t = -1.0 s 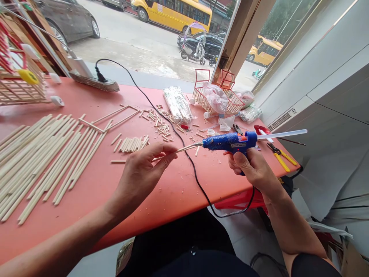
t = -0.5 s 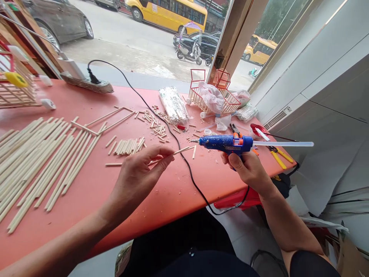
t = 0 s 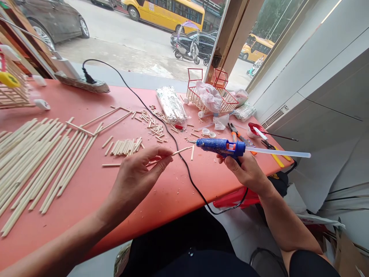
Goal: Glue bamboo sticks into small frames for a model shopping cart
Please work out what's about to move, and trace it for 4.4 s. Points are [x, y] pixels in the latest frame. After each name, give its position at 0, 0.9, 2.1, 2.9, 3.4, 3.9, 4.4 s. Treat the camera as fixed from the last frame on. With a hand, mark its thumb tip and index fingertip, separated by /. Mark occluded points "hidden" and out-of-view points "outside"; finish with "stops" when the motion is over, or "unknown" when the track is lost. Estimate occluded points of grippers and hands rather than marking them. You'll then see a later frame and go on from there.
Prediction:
blue hot glue gun: [224, 147] [197, 136] [192, 142] [192, 144] [192, 147] [193, 152] [194, 151]
rectangular bamboo stick frame: [170, 158] [171, 167] stops
left hand: [171, 159]/[172, 157] [202, 174]/[203, 177] [206, 175]/[206, 186] [205, 177]/[205, 183] [204, 177]/[206, 180] [206, 183]/[208, 190] [207, 181]/[208, 185]
right hand: [223, 157]/[218, 159] [210, 143]/[199, 131] [202, 150]/[195, 131] [204, 154]/[198, 131] [201, 155]/[204, 133] [197, 158]/[199, 136] [202, 157]/[203, 135]

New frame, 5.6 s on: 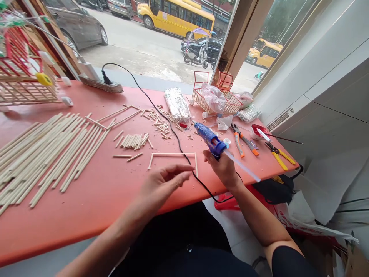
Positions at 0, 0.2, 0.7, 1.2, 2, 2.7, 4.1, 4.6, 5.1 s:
blue hot glue gun: [211, 139] [221, 139] [224, 144] [231, 142] [230, 143] stops
rectangular bamboo stick frame: [172, 162] [172, 162] [175, 159] [177, 148] [176, 148] stops
left hand: [194, 170]/[195, 168] [175, 159]/[177, 158] [183, 163]/[182, 171] [181, 150]/[182, 156] [178, 151]/[180, 155] [178, 151]/[180, 156] stops
right hand: [202, 149]/[205, 146] [219, 146]/[212, 149] [225, 150]/[216, 154] [234, 148]/[223, 157] [235, 147]/[223, 160] [234, 148]/[226, 162] [233, 149]/[225, 163] [233, 150]/[225, 164] [234, 150]/[228, 166]

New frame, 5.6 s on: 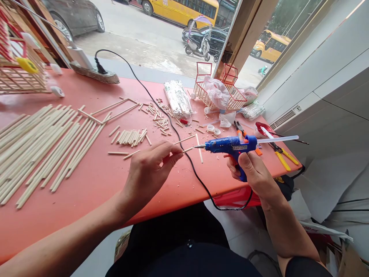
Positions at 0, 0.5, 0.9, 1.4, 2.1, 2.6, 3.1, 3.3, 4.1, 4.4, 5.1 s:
blue hot glue gun: [234, 145] [234, 147] [234, 147] [234, 147] [234, 148] [248, 143] [259, 148] [256, 149] [254, 147] stops
left hand: [178, 152]/[180, 157] [179, 152]/[181, 157] [180, 154]/[182, 159] [179, 152]/[181, 157] [178, 153]/[181, 160] [181, 156]/[183, 162] [182, 159]/[184, 164] [183, 159]/[184, 165] [182, 157]/[186, 161] [182, 158]/[185, 162] [183, 152]/[186, 155]
right hand: [238, 151]/[230, 166] [238, 154]/[227, 166] [236, 153]/[231, 169] [237, 154]/[231, 170] [236, 155]/[232, 171] [247, 154]/[238, 154] [256, 153]/[262, 150] [254, 154]/[259, 151] [204, 152]/[207, 156] [199, 150]/[202, 156] [200, 147]/[196, 149]

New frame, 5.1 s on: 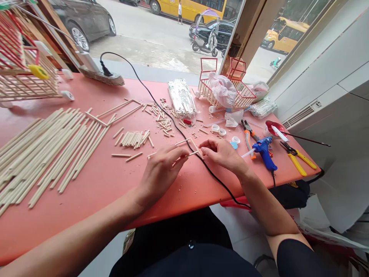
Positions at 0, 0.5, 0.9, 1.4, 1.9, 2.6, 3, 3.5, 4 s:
rectangular bamboo stick frame: [173, 152] [174, 154] [174, 154] [175, 152] [174, 150] [174, 147] stops
left hand: [185, 155]/[188, 158] [161, 137]/[168, 138] [182, 151]/[181, 152] [180, 156]/[178, 161] [179, 153]/[178, 157] [180, 151]/[185, 153] [180, 149]/[185, 151] [179, 149]/[183, 151] [180, 149]/[182, 153]
right hand: [204, 149]/[199, 151] [204, 148]/[205, 153] [204, 148]/[206, 155] [205, 148]/[205, 156] [198, 151]/[202, 153] [203, 148]/[206, 154] [200, 147]/[205, 153] [199, 149]/[202, 157] [197, 150]/[200, 157]

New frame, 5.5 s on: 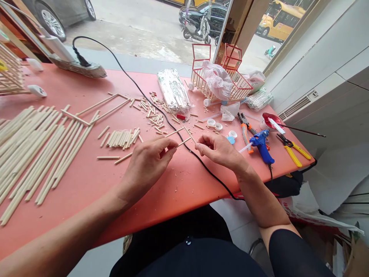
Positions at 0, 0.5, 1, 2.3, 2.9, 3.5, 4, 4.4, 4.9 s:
rectangular bamboo stick frame: [169, 143] [169, 144] [171, 145] [162, 171] [157, 177] [158, 178] [162, 176] [164, 173] [174, 169]
left hand: [174, 147]/[177, 151] [175, 148]/[179, 151] [170, 138]/[175, 139] [157, 136]/[154, 145] [146, 148]/[142, 157] [149, 150]/[143, 159] [149, 151]/[144, 159] [148, 152]/[142, 160] [138, 148]/[137, 154]
right hand: [195, 146]/[201, 152] [196, 146]/[202, 152] [196, 143]/[202, 149] [171, 132]/[176, 136] [158, 147]/[170, 154] [160, 161]/[166, 167] [161, 159]/[166, 165] [161, 158]/[167, 163] [165, 160]/[170, 164]

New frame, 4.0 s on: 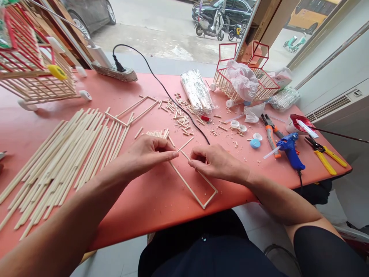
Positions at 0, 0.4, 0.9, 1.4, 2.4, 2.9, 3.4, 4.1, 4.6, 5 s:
rectangular bamboo stick frame: [193, 178] [194, 175] [201, 171] [200, 170] [200, 171] [200, 172] [201, 172] [199, 171] [197, 165] [197, 165]
left hand: [182, 153]/[175, 160] [181, 154]/[174, 161] [173, 150]/[170, 155] [175, 153]/[181, 155] [173, 167]/[173, 174] [174, 171]/[172, 181] [177, 169]/[174, 180] [174, 150]/[176, 151] [177, 149]/[173, 157] [177, 151]/[172, 158]
right hand: [190, 161]/[196, 167] [191, 160]/[196, 165] [192, 162]/[197, 165] [193, 160]/[195, 163] [201, 154]/[203, 156] [196, 159]/[197, 162] [195, 159]/[196, 162] [193, 158]/[193, 160] [190, 154]/[192, 158] [189, 154]/[191, 159]

